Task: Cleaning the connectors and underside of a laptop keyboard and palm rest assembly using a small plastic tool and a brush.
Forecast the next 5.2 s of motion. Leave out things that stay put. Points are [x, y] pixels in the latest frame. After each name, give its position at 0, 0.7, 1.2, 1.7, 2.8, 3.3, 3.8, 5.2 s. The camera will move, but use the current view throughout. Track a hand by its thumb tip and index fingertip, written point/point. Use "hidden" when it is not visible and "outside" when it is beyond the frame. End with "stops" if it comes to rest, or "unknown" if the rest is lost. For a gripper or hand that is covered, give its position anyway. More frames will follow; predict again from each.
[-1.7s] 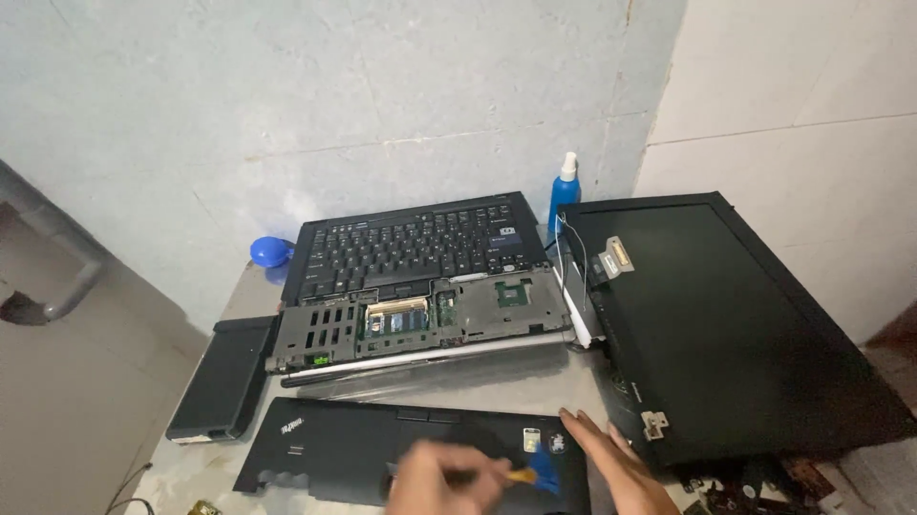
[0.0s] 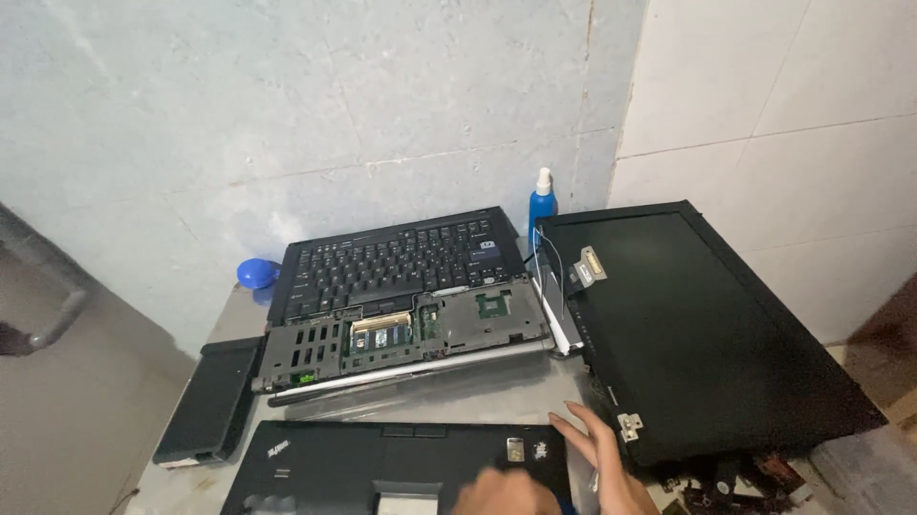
small blue-bristled brush: [565, 506] [534, 484] [409, 435] hidden [433, 514] [293, 441] outside [302, 482]
black laptop palm rest panel: [401, 475] [395, 475] [408, 477] [420, 472] [416, 473] [433, 468] [446, 464] [447, 465]
left hand: [540, 500]/outside [524, 480]/[521, 499] [401, 429]/[399, 446] unknown
right hand: [589, 438]/[566, 403] [589, 433]/[560, 412] [538, 514]/[547, 421] outside/[556, 426] outside/[551, 422] outside/[558, 420] outside/[573, 421] [586, 505]/[564, 428]

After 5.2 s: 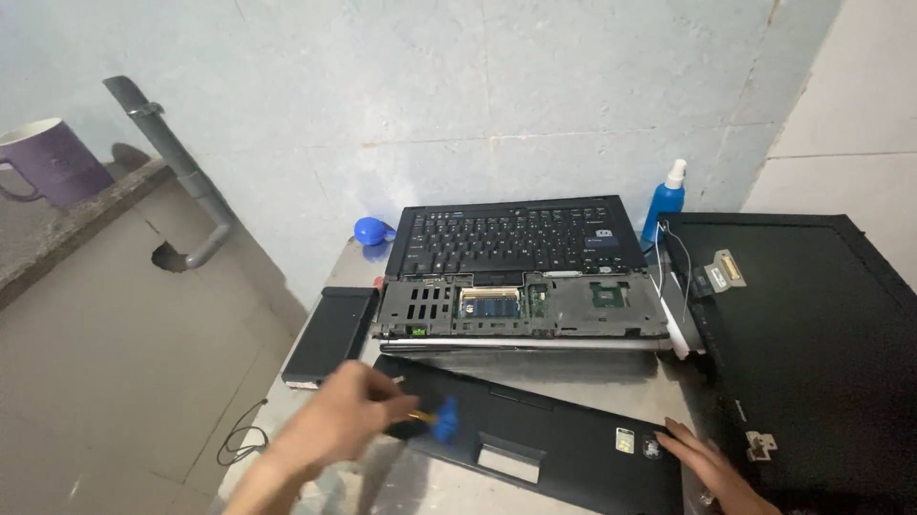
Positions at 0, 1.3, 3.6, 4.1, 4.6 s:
small blue-bristled brush: [421, 416] hidden hidden [623, 487] [690, 455]
black laptop palm rest panel: [524, 439] [541, 425] [521, 431] [504, 434] [493, 440]
left hand: [419, 400]/[411, 421] [350, 360]/[350, 376] unknown
right hand: [673, 511]/[652, 431] [681, 491]/[665, 425] [655, 422]/[643, 426] outside/[658, 490] [709, 477]/[682, 438]

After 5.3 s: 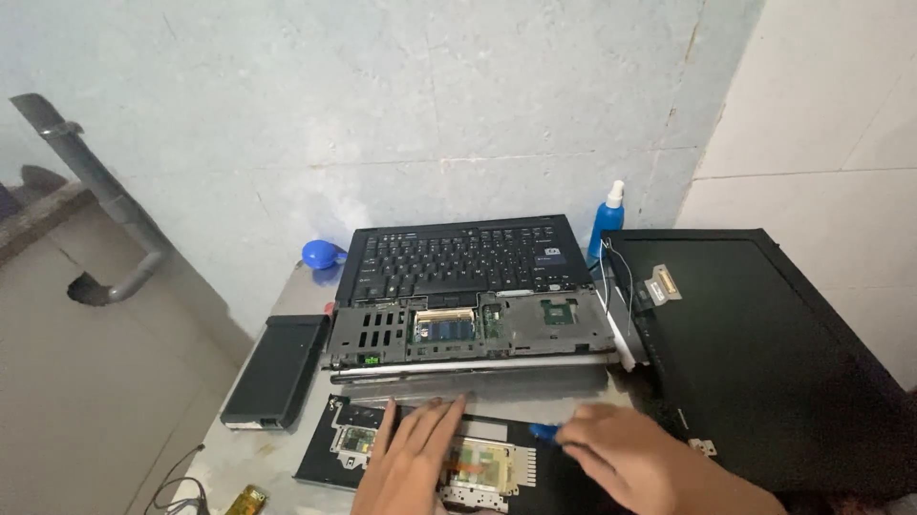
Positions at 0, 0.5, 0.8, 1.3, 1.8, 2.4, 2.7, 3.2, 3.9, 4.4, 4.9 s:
small blue-bristled brush: [559, 435] [576, 501] [561, 439] [548, 424] [576, 507] [564, 415] [558, 442] [580, 477] [563, 449] [582, 474] [575, 409]
left hand: [499, 497]/[465, 398] [512, 511]/[465, 399] [510, 508]/[465, 399] [511, 509]/[464, 400] [514, 512]/[462, 399] [508, 506]/[464, 402] [509, 507]/[461, 400] [509, 508]/[462, 402] [508, 506]/[457, 397] [506, 502]/[459, 400] [503, 497]/[459, 400]
right hand: [575, 458]/[561, 455] [583, 489]/[577, 497] [550, 423]/[559, 443] [556, 438]/[552, 434] [578, 493]/[577, 506] [560, 416]/[560, 417] [580, 492]/[579, 487] [573, 458]/[573, 484] [575, 483]/[565, 484] [568, 453]/[570, 479] [564, 406]/[565, 417]

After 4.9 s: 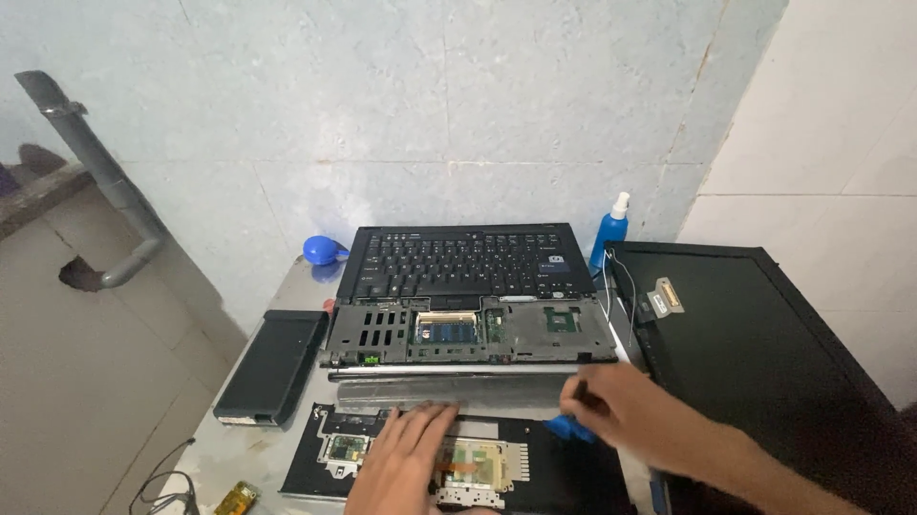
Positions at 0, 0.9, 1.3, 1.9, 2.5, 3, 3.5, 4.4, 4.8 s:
small blue-bristled brush: [576, 416] [585, 462] [560, 420] [601, 481] [565, 466] [609, 466] [581, 485] [570, 500] [539, 444]
left hand: [501, 502]/[459, 403] [499, 500]/[459, 402] [503, 504]/[457, 399] [505, 505]/[459, 400] [491, 508]/[456, 404] [500, 501]/[457, 400] [500, 505]/[456, 397] [501, 504]/[456, 399] [474, 501]/[455, 403]
right hand: [565, 413]/[565, 424] [571, 437]/[578, 462] [572, 435]/[561, 429] [587, 457]/[599, 488] [558, 441]/[559, 469] [591, 449]/[603, 474] [552, 486]/[567, 502] [566, 490]/outside [528, 433]/[549, 448]

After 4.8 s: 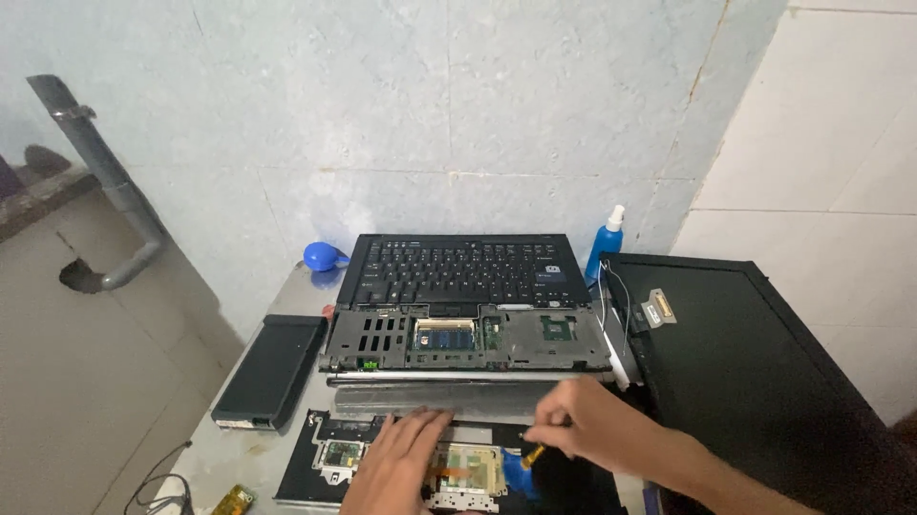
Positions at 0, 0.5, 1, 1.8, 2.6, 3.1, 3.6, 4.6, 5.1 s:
small blue-bristled brush: [536, 454] [491, 424] [529, 499] [510, 436] [542, 439] [528, 427] [565, 487] [548, 501] [567, 422]
left hand: [470, 510]/[453, 412] [466, 512]/[451, 411] [496, 511]/[455, 406] [454, 498]/[453, 409] [475, 510]/[452, 410] [461, 505]/[449, 411] [499, 511]/[453, 404] [495, 508]/[451, 403] outside/[450, 408]
right hand: [525, 443]/[545, 457] [517, 444]/[505, 431] [525, 513]/outside [512, 486]/[530, 463] [524, 428]/[557, 436] [570, 459]/[552, 447] [545, 481]/[580, 491] [547, 513]/outside [559, 422]/[590, 410]

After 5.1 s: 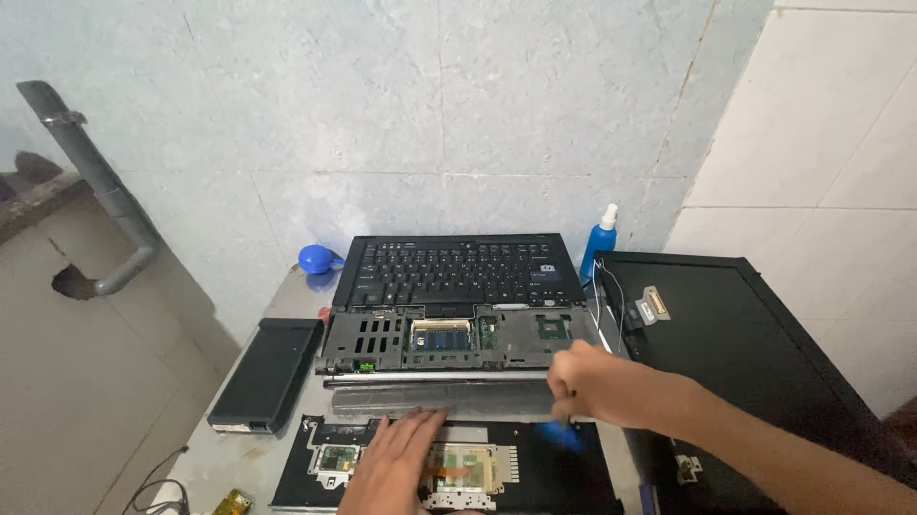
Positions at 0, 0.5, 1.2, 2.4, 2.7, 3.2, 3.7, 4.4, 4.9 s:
small blue-bristled brush: [562, 419] [558, 490] [593, 411] [563, 484] [527, 477] [549, 469] [510, 422] outside [516, 417]
black laptop palm rest panel: [446, 465] [442, 464] [440, 463] [446, 466] [446, 465] [457, 475] [452, 480] [456, 489] [455, 472]
left hand: outside/[446, 408] [488, 507]/[444, 401] [489, 502]/[445, 406] [486, 504]/[444, 405] [474, 512]/[449, 404] outside/[448, 408] outside/[315, 421] outside/[296, 443] outside/[292, 441]
right hand: [554, 419]/[584, 406] [565, 511]/[589, 510] [581, 401]/[594, 402] [545, 477]/[569, 482] [511, 466]/[530, 477] [553, 469]/[555, 477] [519, 449]/[505, 432] outside [506, 420]/[503, 417]

